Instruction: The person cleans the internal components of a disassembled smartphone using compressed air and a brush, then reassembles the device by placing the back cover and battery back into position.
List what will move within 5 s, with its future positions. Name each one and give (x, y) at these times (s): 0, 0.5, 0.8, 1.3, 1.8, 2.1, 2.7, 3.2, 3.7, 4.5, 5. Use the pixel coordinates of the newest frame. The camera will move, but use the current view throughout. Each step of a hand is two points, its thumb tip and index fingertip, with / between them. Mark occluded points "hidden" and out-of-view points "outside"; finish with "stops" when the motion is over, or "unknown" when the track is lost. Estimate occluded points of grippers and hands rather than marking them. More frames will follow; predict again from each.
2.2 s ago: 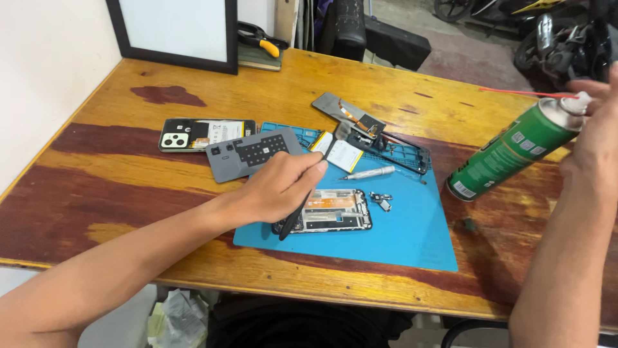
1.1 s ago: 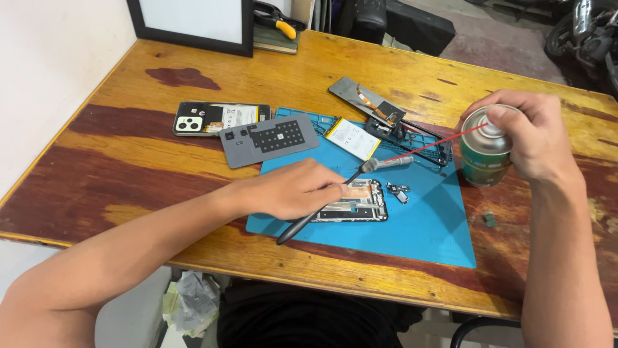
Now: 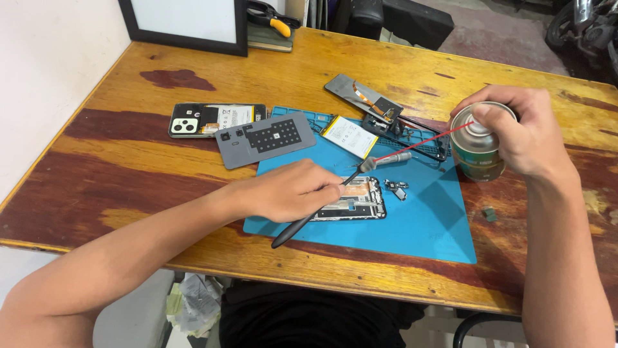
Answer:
green spray can with red straw: (479, 145) (477, 146) (476, 146) (484, 142) (536, 125) (520, 129) stops
black toothbrush: (320, 206) (319, 207) (320, 206) (321, 206) (346, 191) (348, 185) (361, 175) (397, 165) (405, 161) (408, 160) (413, 189)
left hand: (339, 190)/(316, 202) (340, 190)/(314, 202) (340, 190)/(314, 203) (340, 190)/(315, 202) (349, 184)/(348, 197) (350, 185)/(359, 185) (348, 191)/(353, 177) (344, 215)/(338, 202) (346, 214)/(340, 197) (348, 212)/(342, 201) (346, 207)/(340, 202)
right hand: (480, 112)/(462, 114) (475, 115)/(459, 116) (474, 116)/(457, 117) (495, 101)/(477, 107) outside/(560, 86) (612, 65)/(570, 73) (374, 147)/(364, 173) (394, 153)/(408, 183) (400, 150)/(417, 178) (401, 154)/(418, 175) (406, 190)/(432, 203)

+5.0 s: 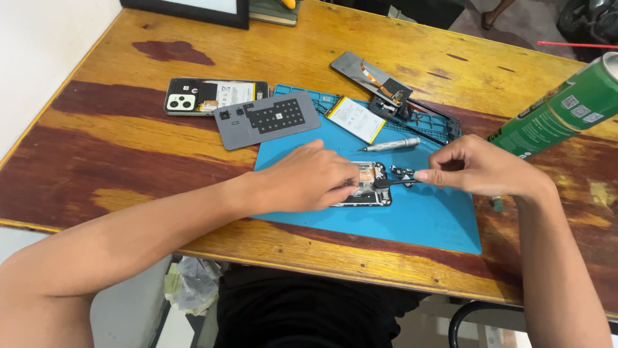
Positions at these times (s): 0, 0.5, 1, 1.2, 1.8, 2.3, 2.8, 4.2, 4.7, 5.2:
black toothbrush: (423, 179) (401, 191) (399, 191) (407, 191) (382, 199) (417, 189) (401, 195) (405, 187) (407, 188) (381, 199)
left hand: (353, 195)/(346, 189) (351, 189)/(345, 183) (348, 183)/(345, 179) stops
right hand: (416, 179)/(442, 194) (391, 195)/(409, 204) (397, 192)/(409, 188) (395, 200)/(420, 204) (384, 202)/(405, 210) (395, 197)/(416, 203) (391, 200)/(405, 205) (397, 196)/(438, 196) (398, 196)/(434, 202) (382, 198)/(419, 199)

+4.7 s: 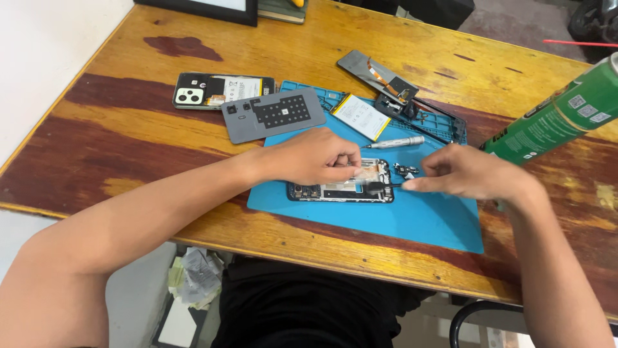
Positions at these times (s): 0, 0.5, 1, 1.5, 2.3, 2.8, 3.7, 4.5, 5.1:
black toothbrush: (414, 185) (388, 195) (391, 192) (415, 184) (417, 182) (399, 189) (387, 195) (386, 194) (398, 195)
right hand: (404, 192)/(441, 199) (389, 194)/(426, 196) (387, 197)/(426, 198) (394, 193)/(429, 198) (401, 192)/(427, 198) (391, 191)/(434, 192) (389, 196)/(422, 196) (383, 198)/(418, 202) (379, 203)/(397, 185)

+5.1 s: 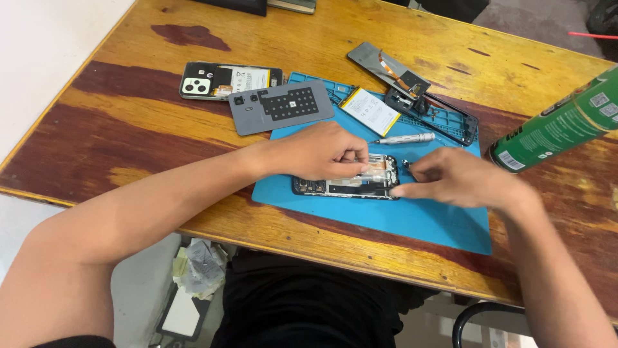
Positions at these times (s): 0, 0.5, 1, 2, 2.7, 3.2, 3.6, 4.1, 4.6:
black toothbrush: (406, 192) (383, 189) (382, 190) (419, 187) (417, 186) (415, 183) (419, 187) (401, 181) (380, 186)
right hand: (386, 201)/(404, 183) (373, 190)/(400, 201) (374, 197)/(405, 199) (400, 198)/(440, 207) (400, 193)/(441, 203) (402, 190)/(443, 204) (414, 181)/(446, 202) (384, 182)/(423, 195) (380, 181)/(412, 188)

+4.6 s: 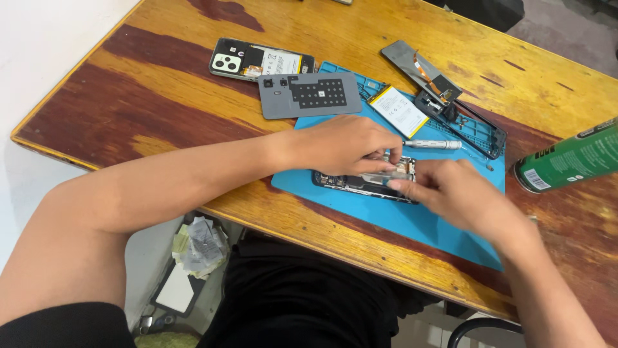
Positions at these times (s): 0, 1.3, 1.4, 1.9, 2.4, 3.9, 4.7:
black toothbrush: (402, 187) (433, 188) (433, 190) (411, 190) (429, 187) (431, 190) (437, 189)
left hand: (391, 172)/(391, 161) (389, 170)/(387, 162) (387, 170)/(386, 164) (390, 174)/(390, 166) (385, 155)/(393, 151) (382, 175)/(375, 167) (379, 169)/(374, 161)
right hand: (404, 182)/(434, 192) (421, 189)/(447, 201) (414, 194)/(441, 204) (414, 189)/(435, 196) (422, 188)/(450, 199) (431, 189)/(463, 193) (442, 195)/(470, 205)

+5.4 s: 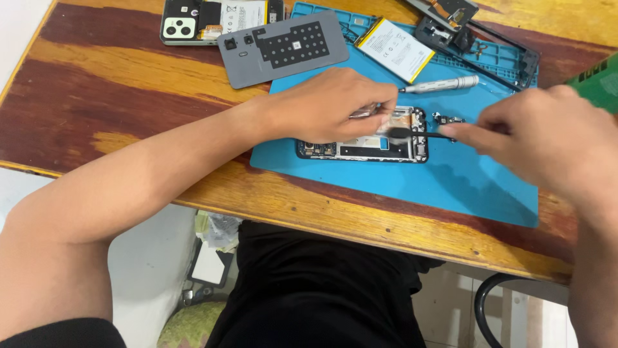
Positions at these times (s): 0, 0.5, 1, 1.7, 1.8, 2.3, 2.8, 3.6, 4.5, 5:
black toothbrush: (452, 136) (459, 150) (441, 148) (440, 133) (461, 132) (446, 145) (419, 143) (431, 142) (445, 146) (412, 153)
right hand: (456, 134)/(488, 145) (453, 155)/(495, 164) (441, 145)/(472, 140) (437, 129)/(460, 126) (456, 138)/(485, 144) (445, 146)/(473, 143) (419, 140)/(449, 143) (418, 145)/(458, 152) (435, 147)/(471, 154) (419, 147)/(456, 150)

